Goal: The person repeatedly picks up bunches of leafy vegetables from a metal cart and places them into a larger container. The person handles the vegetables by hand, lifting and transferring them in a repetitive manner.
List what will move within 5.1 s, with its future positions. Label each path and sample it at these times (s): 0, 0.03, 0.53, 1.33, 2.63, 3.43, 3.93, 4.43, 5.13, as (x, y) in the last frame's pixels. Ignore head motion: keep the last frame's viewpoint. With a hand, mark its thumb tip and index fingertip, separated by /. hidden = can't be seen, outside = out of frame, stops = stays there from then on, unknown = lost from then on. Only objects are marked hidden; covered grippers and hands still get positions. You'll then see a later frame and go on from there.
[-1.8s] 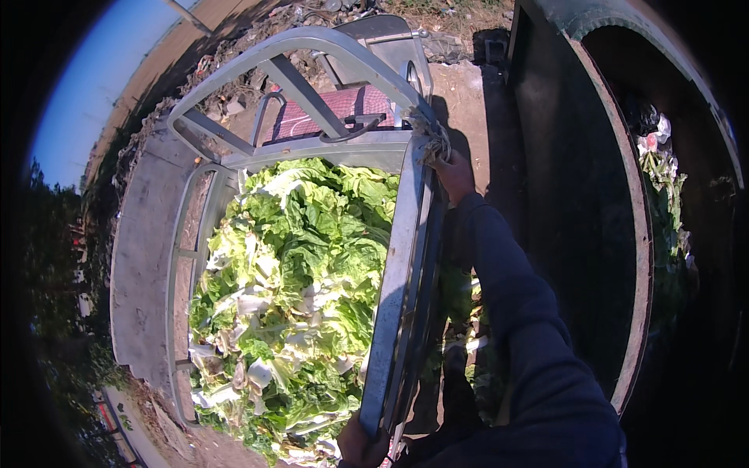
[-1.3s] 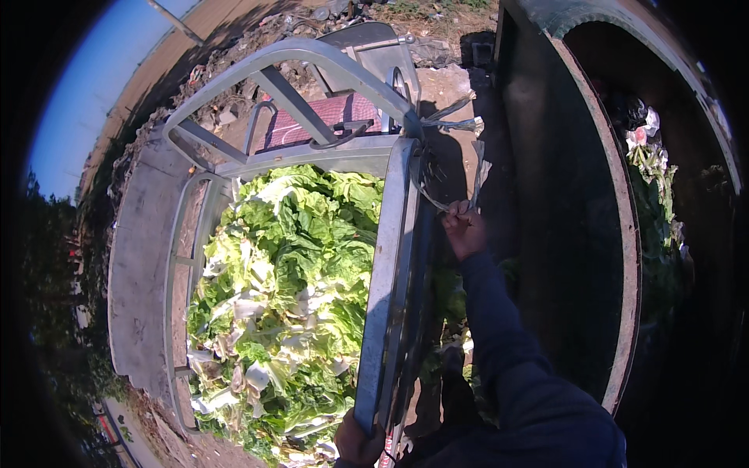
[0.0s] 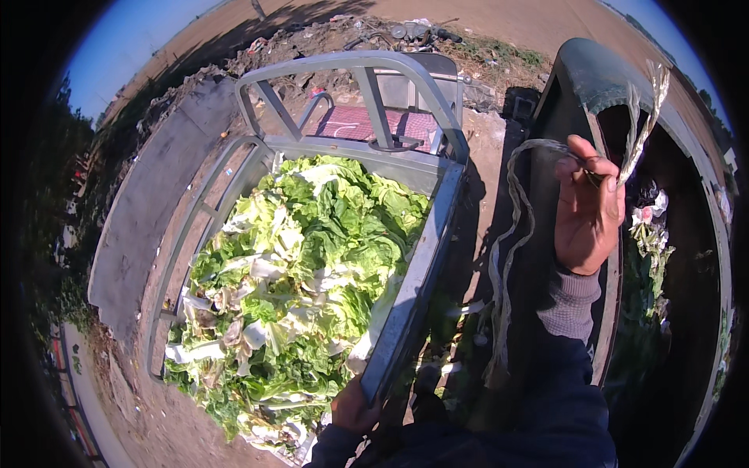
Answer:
frayed pale twine: (527, 158) (514, 148) (388, 154) (338, 123) hidden hidden hidden hidden hidden
grey metal hinged cart side panel: (417, 281) (416, 281) (415, 271) (406, 256) (350, 430) (346, 457) outside outside (426, 402)
left hand: (380, 397)/(362, 377) (380, 397)/(362, 377) (384, 396)/(363, 379) (379, 402)/(363, 381) outside outside outside outside outside
right hand: (617, 187)/(592, 166) (607, 169)/(578, 148) (409, 140)/(402, 128) (415, 126)/(405, 108) (338, 462)/(344, 449) outside/(353, 464) outside outside outside

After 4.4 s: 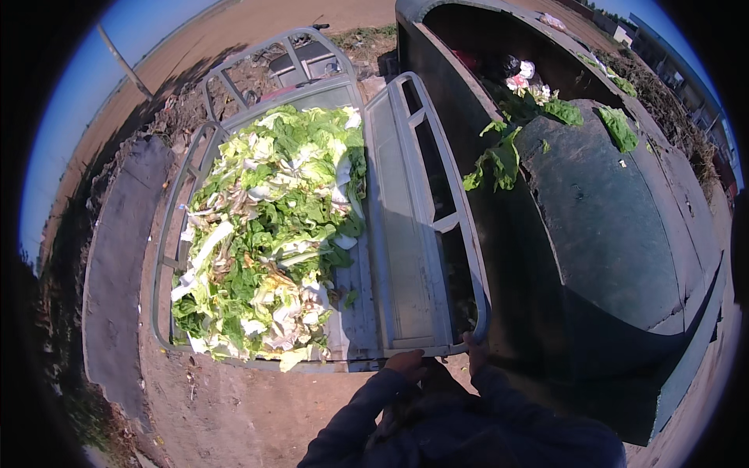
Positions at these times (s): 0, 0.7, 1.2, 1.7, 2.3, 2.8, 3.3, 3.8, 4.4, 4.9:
grey metal hinged cart side panel: (421, 216) (417, 244) (401, 272) (391, 246) (383, 215) stops
handful of white-stemmed cabbage leaves: hidden hidden hidden hidden (350, 188) (350, 188) (351, 183) (342, 175) (505, 46) hidden
left hand: (426, 367)/(422, 356) (365, 436)/(362, 436) (367, 461)/(364, 463) (379, 459)/(375, 457) (366, 440)/(360, 441) (400, 410)/(392, 414) (397, 386)/(388, 391) (372, 361)/(362, 363) (354, 344)/(348, 344) (318, 324)/(293, 341)
right hand: (466, 336)/(468, 333) (459, 347)/(459, 349) (414, 351)/(415, 353) (425, 338)/(427, 340) (424, 282)/(428, 281) (358, 179)/(368, 178) (342, 182)/(348, 187) (332, 162)/(334, 167) (506, 15)/(520, 25) (354, 160)/(368, 154)

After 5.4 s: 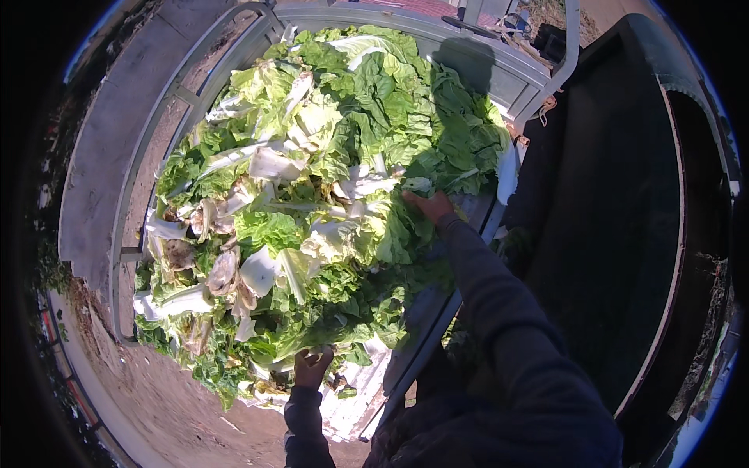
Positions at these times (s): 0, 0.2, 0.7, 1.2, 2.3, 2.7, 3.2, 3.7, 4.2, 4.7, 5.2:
large bunch of cabbage leaves: (363, 234) (369, 232) (368, 231) (364, 250) (377, 236) (353, 253) (333, 276) (293, 339) (228, 395) (273, 440) hidden
left hand: (326, 351)/(312, 350) (332, 330)/(336, 335) (337, 278)/(354, 276) (335, 304)/(340, 297) (348, 315)/(343, 310) (344, 307)/(346, 307) (329, 357)/(321, 346) (291, 397)/(283, 388) (256, 384)/(252, 376) (246, 418)/(242, 409) outside
right hand: (409, 193)/(429, 187) (405, 196)/(421, 193) (398, 199)/(401, 190) (392, 267)/(402, 252) (451, 151)/(463, 147) (378, 230)/(386, 219) (380, 273)/(368, 277) (357, 340)/(338, 333) (281, 383)/(276, 366) (330, 429)/(314, 409) (601, 447)/(583, 416)

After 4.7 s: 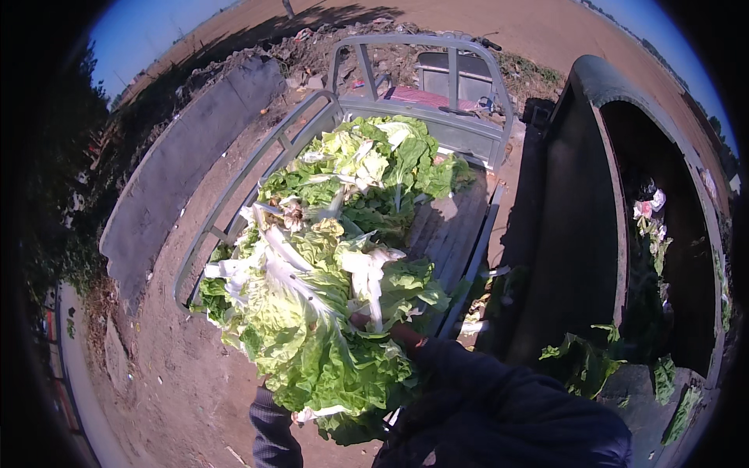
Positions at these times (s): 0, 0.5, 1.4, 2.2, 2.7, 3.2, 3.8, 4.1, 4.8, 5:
large bunch of cabbage leaves: (330, 316) (474, 223) hidden hidden hidden hidden hidden hidden hidden hidden
bunch of green cabbage leaves: hidden hidden (351, 331) (351, 331) (337, 327) (337, 330) (344, 331) (379, 341) (503, 226) (662, 210)
left hand: (290, 356)/(287, 350) (438, 235)/(437, 220) (335, 325)/(321, 328) (313, 373)/(273, 372) (305, 335)/(277, 325) (294, 331)/(299, 329) (335, 345)/(329, 334) (337, 331)/(345, 317) (482, 198)/(492, 182) (673, 171)/(660, 142)
right hand: (375, 314)/(362, 314) (537, 224)/(513, 213) (495, 231)/(503, 230) (400, 302)/(404, 307) (362, 309)/(359, 310) (360, 313)/(356, 314) (351, 315)/(346, 314) (387, 335)/(380, 333) (500, 222)/(487, 209) (685, 210)/(686, 207)

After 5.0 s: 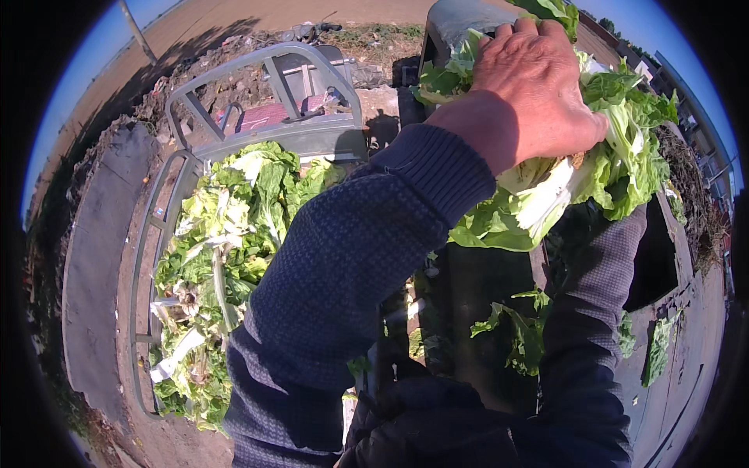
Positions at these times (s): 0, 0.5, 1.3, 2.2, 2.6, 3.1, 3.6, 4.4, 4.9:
bunch of pale cabbage leaves and stalks: hidden (220, 339) (204, 349) (207, 344) (215, 350) (231, 354) (237, 363) (255, 375) (346, 250)
left hand: (555, 103)/(524, 69) (266, 338)/(261, 336) (194, 374)/(209, 377) (207, 366)/(209, 377) (227, 373)/(218, 378) (246, 379)/(237, 381) (259, 384)/(249, 387) (295, 403)/(289, 399) (368, 293)/(355, 279)
right hand: (591, 132)/(592, 125) (520, 98)/(533, 85) (214, 297)/(235, 272) (238, 288)/(244, 288) (258, 303)/(256, 296) (251, 310)/(248, 302) (273, 332)/(266, 330) (303, 370)/(296, 371) (395, 253)/(391, 245)

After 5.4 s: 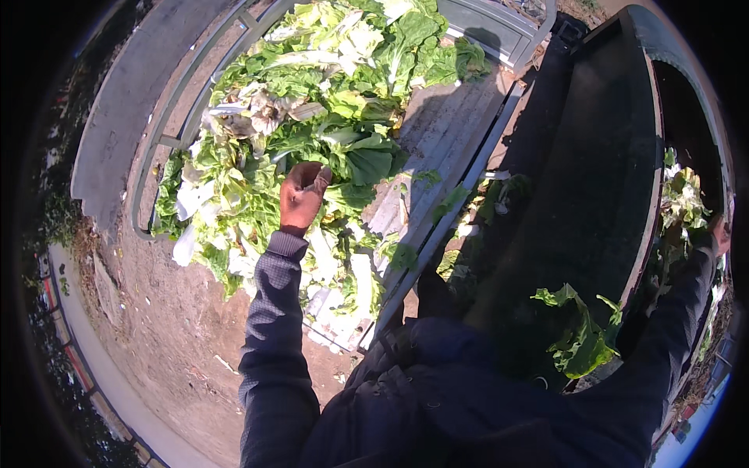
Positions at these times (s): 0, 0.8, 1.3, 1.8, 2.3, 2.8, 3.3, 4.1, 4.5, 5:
bunch of cabbage leaves with broad white stalks: (234, 158) (234, 158) (224, 167) (237, 163) (236, 166) (237, 162) (240, 158) (278, 237) (266, 280) (261, 258)
left hand: (333, 175)/(326, 171) (282, 252)/(262, 252) (231, 189)/(223, 201) (237, 191)/(229, 200) (237, 184)/(236, 192) (263, 169)/(258, 171) (247, 165)/(248, 179) (308, 274)/(310, 268) (283, 312)/(283, 301) (277, 292)/(271, 276)
right hand: (714, 200)/(718, 208) (353, 254)/(361, 248) (245, 114)/(272, 79) (244, 135)/(260, 105) (244, 134)/(262, 107) (270, 133)/(277, 108) (264, 138)/(275, 113) (301, 232)/(293, 219) (297, 278)/(289, 272) (301, 266)/(285, 247)

